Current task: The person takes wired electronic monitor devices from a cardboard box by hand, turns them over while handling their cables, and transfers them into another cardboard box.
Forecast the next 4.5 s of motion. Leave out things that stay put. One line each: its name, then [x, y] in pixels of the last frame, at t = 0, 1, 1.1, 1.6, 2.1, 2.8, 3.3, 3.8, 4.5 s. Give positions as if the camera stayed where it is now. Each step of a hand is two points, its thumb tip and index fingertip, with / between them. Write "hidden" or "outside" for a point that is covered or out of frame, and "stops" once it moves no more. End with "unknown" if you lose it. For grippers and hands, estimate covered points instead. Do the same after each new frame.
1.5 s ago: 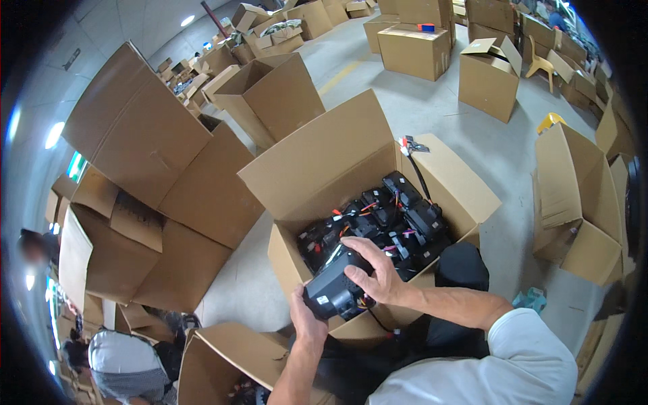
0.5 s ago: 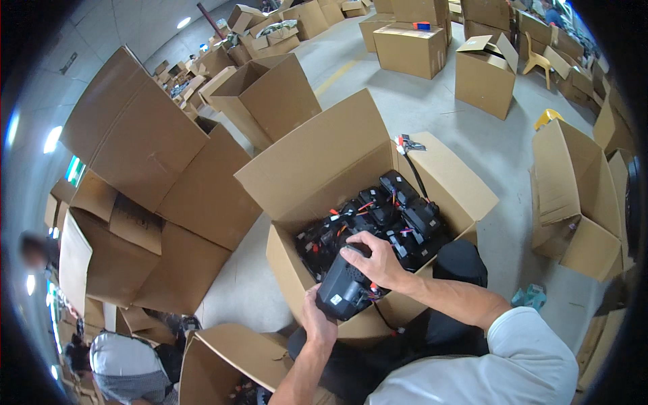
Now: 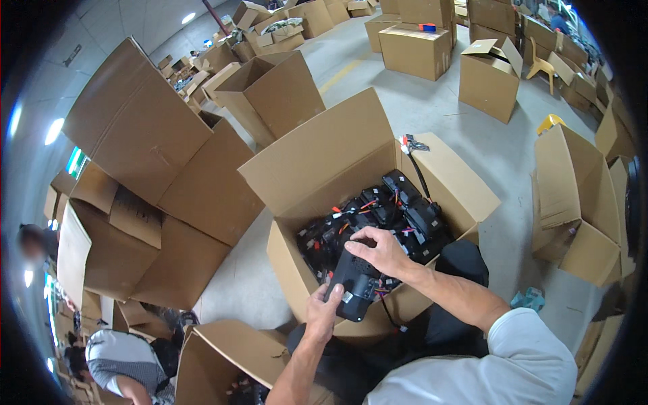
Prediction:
black wired monitor: [354, 281] [274, 272] [289, 266] [391, 244] [400, 233] [406, 236] stops
black wired monitor: hidden hidden hidden hidden hidden hidden hidden [250, 400] [185, 356]
left hand: [339, 286]/[341, 283] [271, 274]/[281, 268] [289, 272]/[295, 267] [386, 244]/[388, 243] [409, 232]/[405, 232] [314, 268]/[315, 258] [235, 394]/[238, 402] outside/[246, 403] [157, 360]/[170, 360]
right hand: [349, 246]/[353, 244] [360, 245]/[354, 232] [367, 207]/[362, 197] [406, 183]/[403, 183] [403, 197]/[401, 184] [405, 220]/[400, 205] [390, 235]/[384, 223] [403, 248]/[401, 237] [342, 277]/[340, 269]

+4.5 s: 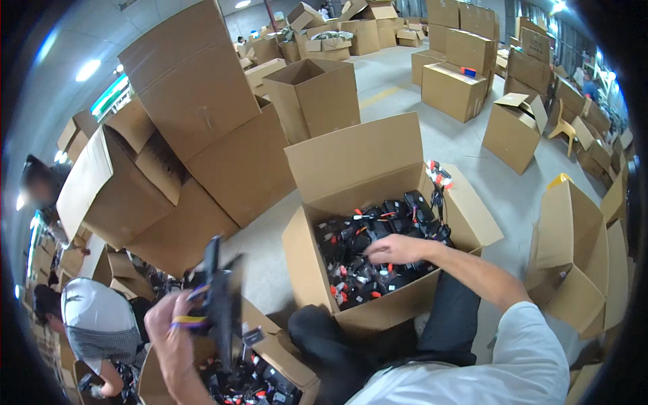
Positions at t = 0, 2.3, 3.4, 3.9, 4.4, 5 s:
black wired monitor: [218, 299] [335, 228] [363, 246] [373, 250] [376, 263] [387, 258]
left hand: [185, 295]/[196, 302] [343, 249]/[333, 231] [357, 252]/[347, 240] [337, 245]/[356, 248] [338, 257]/[356, 261] [381, 269]/[378, 264]
right hand: [373, 260]/[368, 256] [396, 235]/[397, 215] [394, 234]/[397, 218] [395, 237]/[402, 209] [400, 226]/[403, 235] [402, 216]/[400, 233]

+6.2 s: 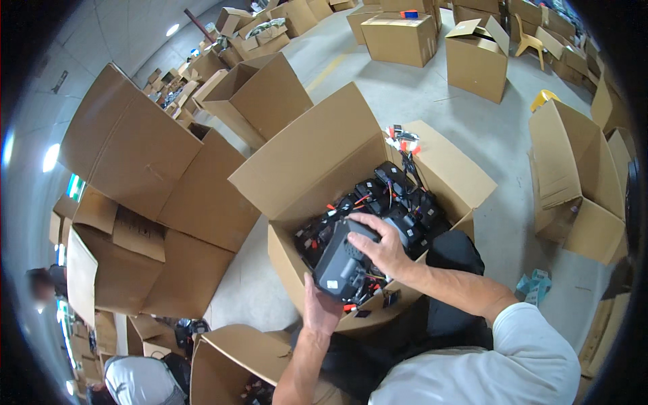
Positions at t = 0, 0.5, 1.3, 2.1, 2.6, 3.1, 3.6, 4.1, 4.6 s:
black wired monitor: [344, 261] [348, 271] [321, 264] [368, 244] [380, 246] stops
left hand: [309, 274]/[333, 264] [315, 284]/[334, 275] [322, 278]/[325, 270] [384, 245]/[377, 249] [230, 341]/[230, 335] outside outside outside outside
right hand: [350, 241]/[349, 223] [348, 236]/[355, 234] [364, 215]/[362, 212] [386, 215]/[380, 207] [391, 227]/[386, 217] [386, 240]/[386, 227] [376, 247]/[374, 233] [401, 229]/[401, 216] [381, 245]/[380, 232]

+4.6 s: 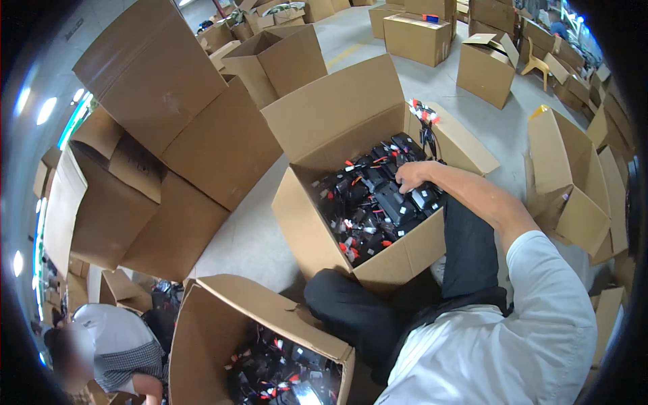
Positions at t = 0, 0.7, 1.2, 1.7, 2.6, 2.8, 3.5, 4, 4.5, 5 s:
black wired monitor: hidden [197, 308] [362, 195] [370, 203] [368, 220] [369, 220] [357, 230] stops
left hand: outside [191, 354]/[181, 327] [336, 229]/[347, 192] [375, 232]/[341, 211] [376, 238]/[356, 212] [366, 230]/[345, 212] [318, 225]/[321, 226] [318, 223]/[327, 228] stops
right hand: [404, 194]/[402, 184] [355, 192]/[350, 193] [369, 172]/[345, 163] [365, 183]/[353, 182] [358, 180]/[354, 180] [363, 181]/[364, 190] [362, 192]/[356, 202] [362, 193]/[356, 202] stops

